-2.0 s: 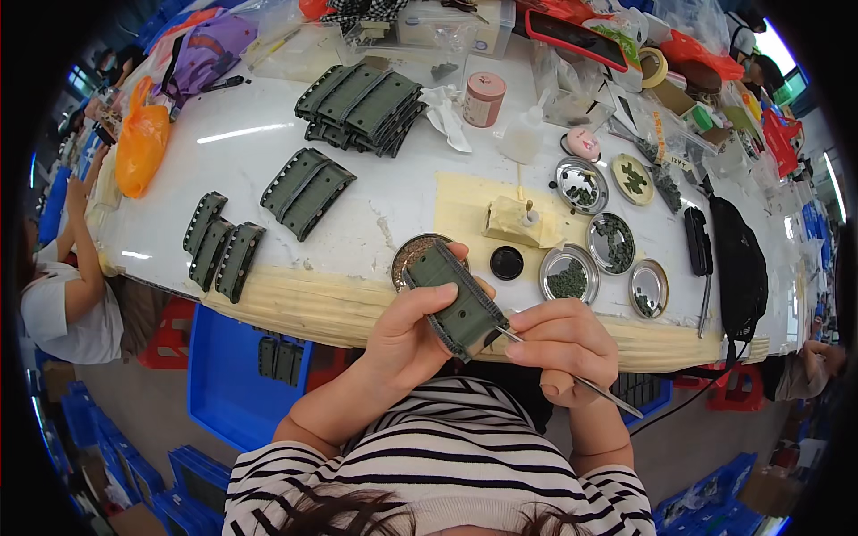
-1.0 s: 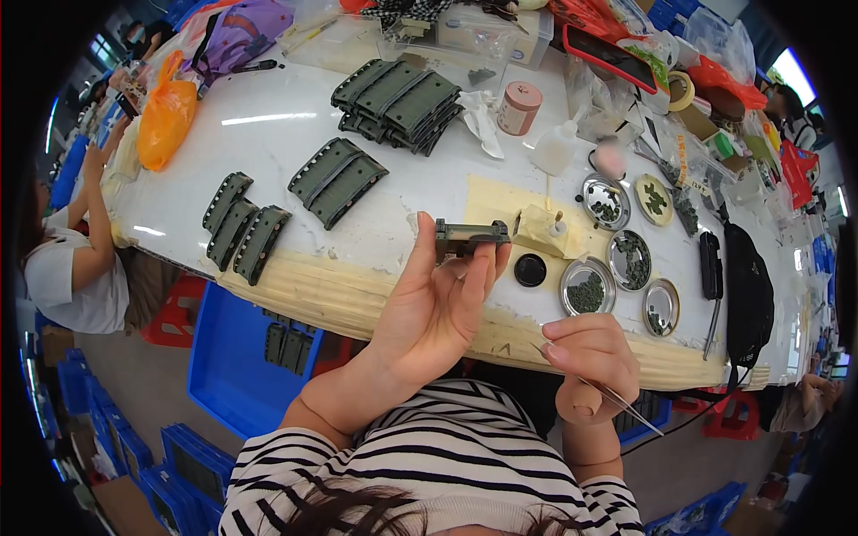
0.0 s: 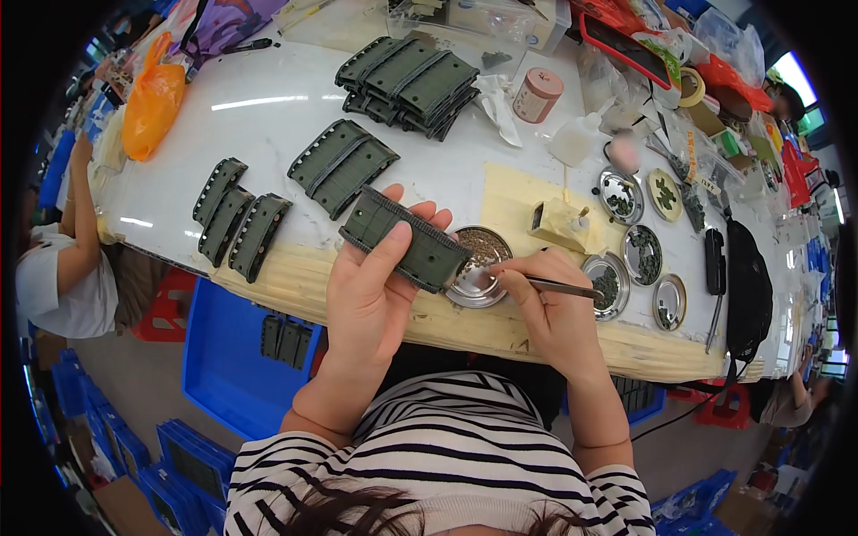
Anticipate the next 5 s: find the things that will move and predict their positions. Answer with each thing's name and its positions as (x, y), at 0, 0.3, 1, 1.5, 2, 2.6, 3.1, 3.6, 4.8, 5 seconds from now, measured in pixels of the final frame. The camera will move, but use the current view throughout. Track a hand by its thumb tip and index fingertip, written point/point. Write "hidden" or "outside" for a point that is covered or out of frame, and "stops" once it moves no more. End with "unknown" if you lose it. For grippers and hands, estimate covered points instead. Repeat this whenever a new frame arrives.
green model tank hull: (405, 241) (412, 251) (509, 339) (509, 339) (505, 306) (468, 276) (470, 272) (483, 270) (486, 272) (489, 275)
metal tweezers: (547, 284) (554, 286) (608, 325) (607, 324) (647, 307) (605, 290) (604, 290) (625, 354) (607, 352) (607, 367)
left hand: (398, 227)/(396, 191) (404, 234)/(394, 186) (498, 280)/(506, 319) (499, 278)/(509, 318) (514, 310)/(495, 216) (461, 274)/(452, 220) (440, 251)/(459, 214) (458, 251)/(475, 225) (466, 259)/(487, 235) (467, 261)/(488, 228)
right hand: (502, 279)/(504, 274) (509, 279)/(508, 269) (582, 328)/(543, 309) (571, 324)/(539, 308) (627, 286)/(593, 282) (574, 268)/(567, 266) (572, 266)/(567, 264) (596, 348)/(565, 324) (566, 342)/(549, 325) (560, 359)/(549, 330)

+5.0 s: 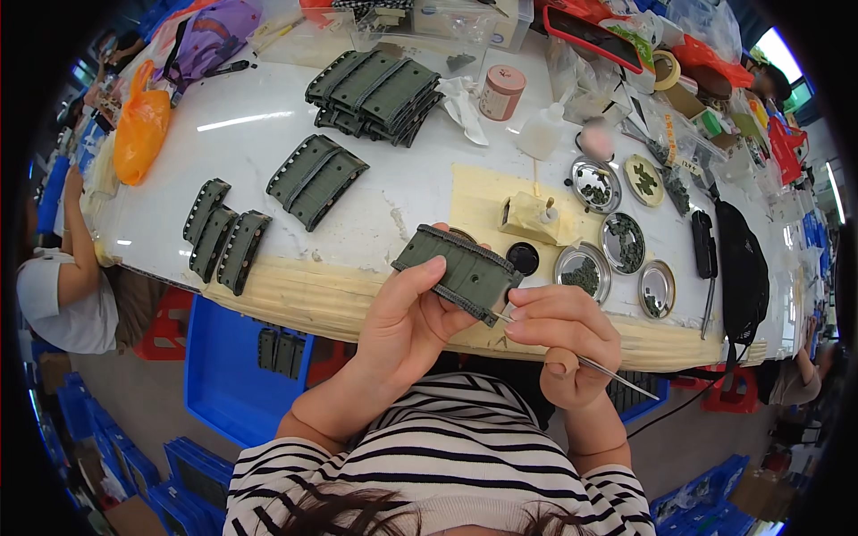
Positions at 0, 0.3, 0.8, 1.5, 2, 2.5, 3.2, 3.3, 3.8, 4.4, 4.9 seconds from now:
green model tank hull: (457, 273) (465, 276) (484, 275) (478, 262) (478, 240) (481, 239) (469, 264) (477, 296) (482, 277) (506, 308) (507, 319)
metal tweezers: (579, 358) (573, 391) (572, 403) (627, 395) (602, 400) (595, 398) (676, 280) (672, 265) (645, 223) (631, 370) (593, 388)
tiny green plastic part: hidden hidden hidden hidden hidden hidden hidden hidden hidden (577, 302) (546, 312)
left hand: (432, 261)/(454, 227) (434, 266)/(454, 219) (455, 261)/(480, 217) (397, 216)/(474, 201) (418, 211)/(485, 238) (419, 211)/(487, 238) (427, 264)/(436, 225) (439, 283)/(440, 249) (459, 296)/(463, 253) (490, 303)/(508, 276) (492, 303)/(514, 324)
right hand: (528, 353)/(515, 324) (519, 392)/(514, 343) (515, 403)/(520, 350) (644, 440)/(590, 361) (553, 435)/(551, 362) (573, 433)/(547, 355) (660, 256)/(642, 250) (649, 244)/(639, 243) (622, 218)/(617, 217) (581, 335)/(590, 302) (534, 371)/(532, 344)

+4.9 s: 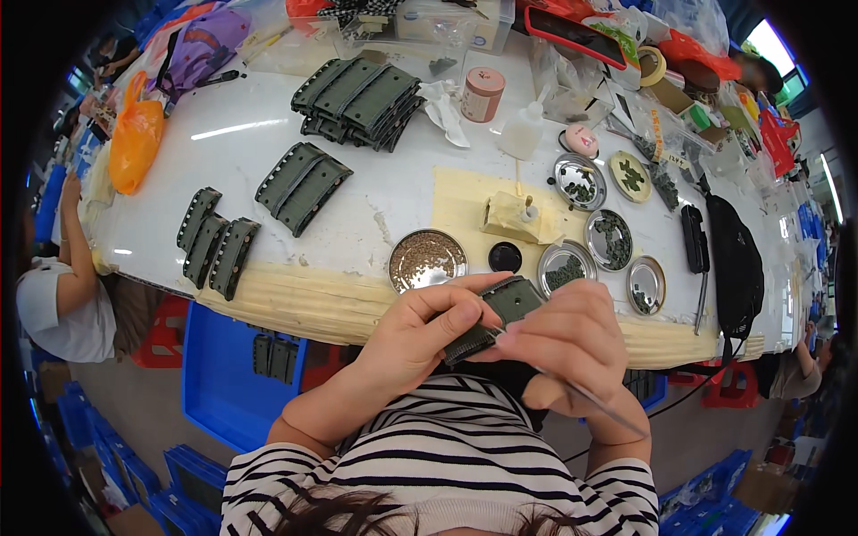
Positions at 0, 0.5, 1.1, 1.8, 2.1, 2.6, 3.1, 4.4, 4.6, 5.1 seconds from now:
green model tank hull: (488, 318) (476, 300) (473, 291) (475, 305) (480, 311) (481, 317) (481, 317) (468, 313) (467, 319) (488, 325)
metal tweezers: (574, 385) (586, 290) (624, 311) (580, 388) (566, 382) (584, 372) (582, 365) (676, 277) (676, 274) (679, 319)
tiny green plastic part: (524, 309) (493, 319) (527, 309) (535, 299) (523, 290) (522, 298) (523, 296) hidden hidden hidden
left hand: (471, 302)/(495, 322) (479, 313)/(494, 319) (464, 297)/(466, 239) (480, 326)/(478, 274) (478, 336)/(481, 283) (480, 343)/(484, 290) (479, 343)/(488, 294) (478, 318)/(463, 241) (472, 320)/(469, 252) (482, 307)/(501, 328)
right hand: (513, 368)/(510, 341) (557, 283)/(519, 303) (626, 305)/(559, 306) (522, 389)/(536, 341) (524, 347)/(528, 325) (534, 392)/(536, 329) (530, 350)/(534, 321) (651, 269)/(651, 279) (650, 267)/(650, 277) (642, 301)/(634, 289)

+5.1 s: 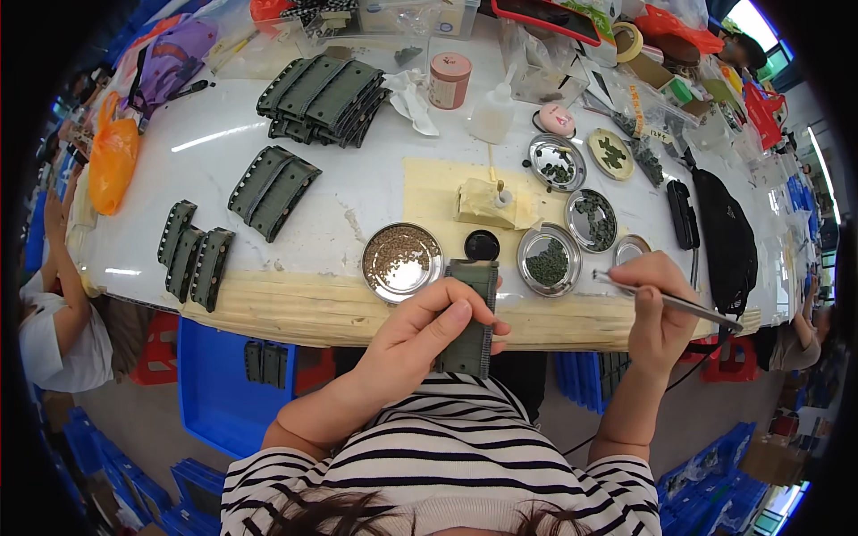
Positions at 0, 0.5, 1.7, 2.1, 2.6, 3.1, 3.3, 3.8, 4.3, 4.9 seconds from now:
green model tank hull: (468, 319) (468, 330) (476, 325) (473, 330) (478, 313) (488, 280) stops
metal tweezers: (670, 301) (568, 335) (536, 365) (543, 357) (572, 358) (510, 404) (500, 404) stops
tiny green plastic part: (595, 275) (471, 319) (473, 296) (473, 297) hidden hidden hidden hidden hidden hidden
left hand: (460, 301)/(482, 320) (455, 288)/(465, 333) (483, 337)/(483, 260) (484, 344)/(486, 266) (488, 337)/(478, 255) (512, 337)/(453, 246) (511, 327)/(458, 250) (503, 321)/(477, 266) (498, 317)/(493, 276) (498, 317)/(491, 272)
right hand: (630, 284)/(621, 272) (496, 357)/(499, 314) (483, 365)/(480, 327) (491, 366)/(485, 324) (520, 392)/(516, 317) (486, 357)/(470, 318) (483, 353)/(466, 316) (480, 355)/(470, 322) stops

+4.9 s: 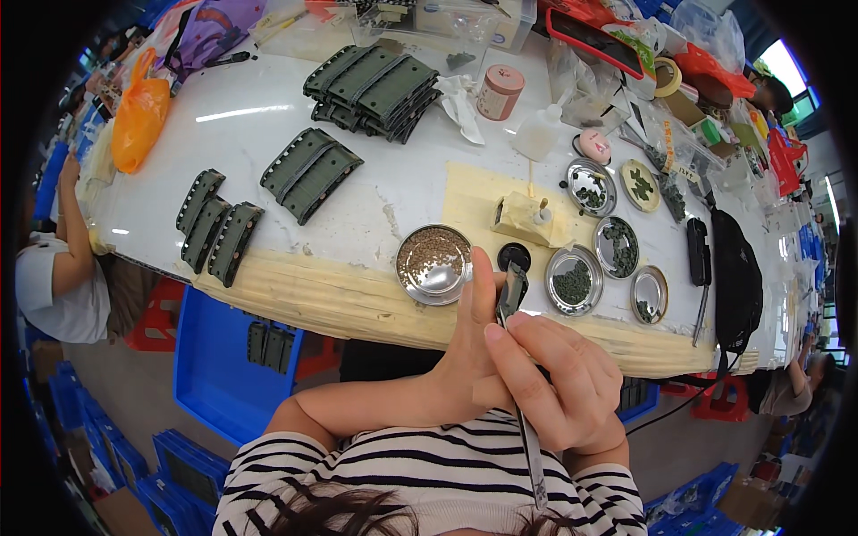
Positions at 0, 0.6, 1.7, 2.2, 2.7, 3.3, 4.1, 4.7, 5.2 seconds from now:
green model tank hull: (512, 292) (506, 313) (475, 319) (474, 323) (471, 335) (474, 338) (473, 338) (488, 327) (480, 318)
metal tweezers: (524, 415) (624, 412) (617, 282) (611, 266) (581, 244) (589, 299) (617, 281) (581, 253) (600, 301)
thin glue applicator stick: (543, 205) (543, 205) (543, 205) (543, 205) (544, 200) (534, 273) (569, 261) (550, 206) (551, 288)
left hand: (520, 329)/(519, 284) (522, 331)/(527, 266) (434, 271)/(513, 295) (438, 275)/(510, 297) (442, 266)/(496, 306) (460, 275)/(499, 313) (458, 273)/(494, 311) (478, 308)/(514, 288) (500, 341)/(503, 284)
right hand: (511, 358)/(505, 331) (562, 408)/(581, 346) (594, 223)/(584, 210) (583, 215)/(583, 201) (550, 211)/(564, 199) (556, 258)/(543, 257) (601, 238)/(568, 246) (563, 207)/(572, 205) (572, 266)/(557, 268)

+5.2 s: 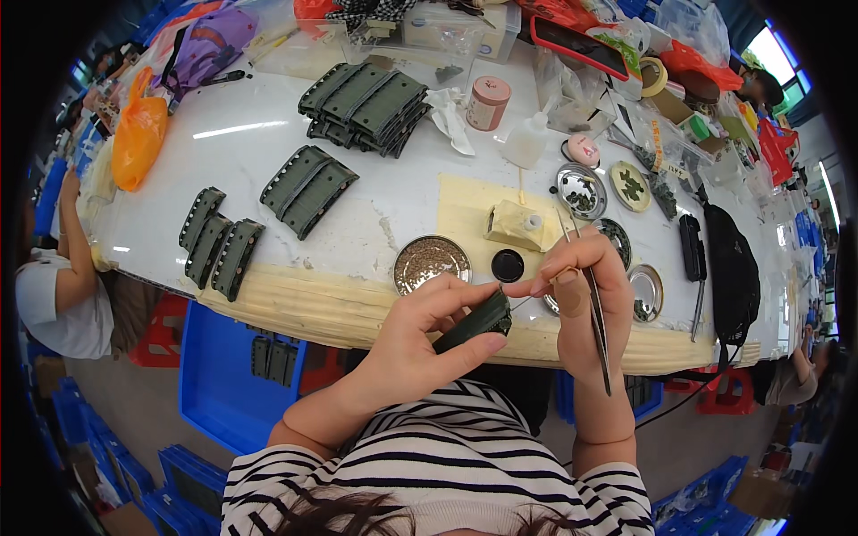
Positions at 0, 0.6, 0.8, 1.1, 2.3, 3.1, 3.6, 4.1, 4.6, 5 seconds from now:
green model tank hull: (476, 323) (475, 323) (475, 323) (472, 321) (488, 332) (456, 330) (255, 276) (243, 262) hidden hidden
metal tweezers: (590, 300) (585, 302) (587, 299) (614, 287) (620, 329) hidden hidden hidden (568, 464) (608, 388)
thin glue applicator stick: (540, 291) (537, 290) (537, 289) (560, 240) (535, 207) stops
left hand: (496, 345)/(497, 290) (494, 342)/(500, 290) (494, 342)/(498, 291) (487, 340)/(496, 288) (459, 301)/(514, 305) (410, 300)/(483, 293) (284, 289)/(262, 257) (257, 274)/(239, 240) (287, 209)/(268, 191) (406, 109)/(384, 104)
right hand: (560, 268)/(547, 271) (542, 271)/(543, 277) (547, 267)/(543, 272) (580, 223)/(581, 229) (640, 364)/(590, 276) outside outside (707, 522)/(638, 531) (667, 511)/(584, 502) (691, 446)/(607, 433)

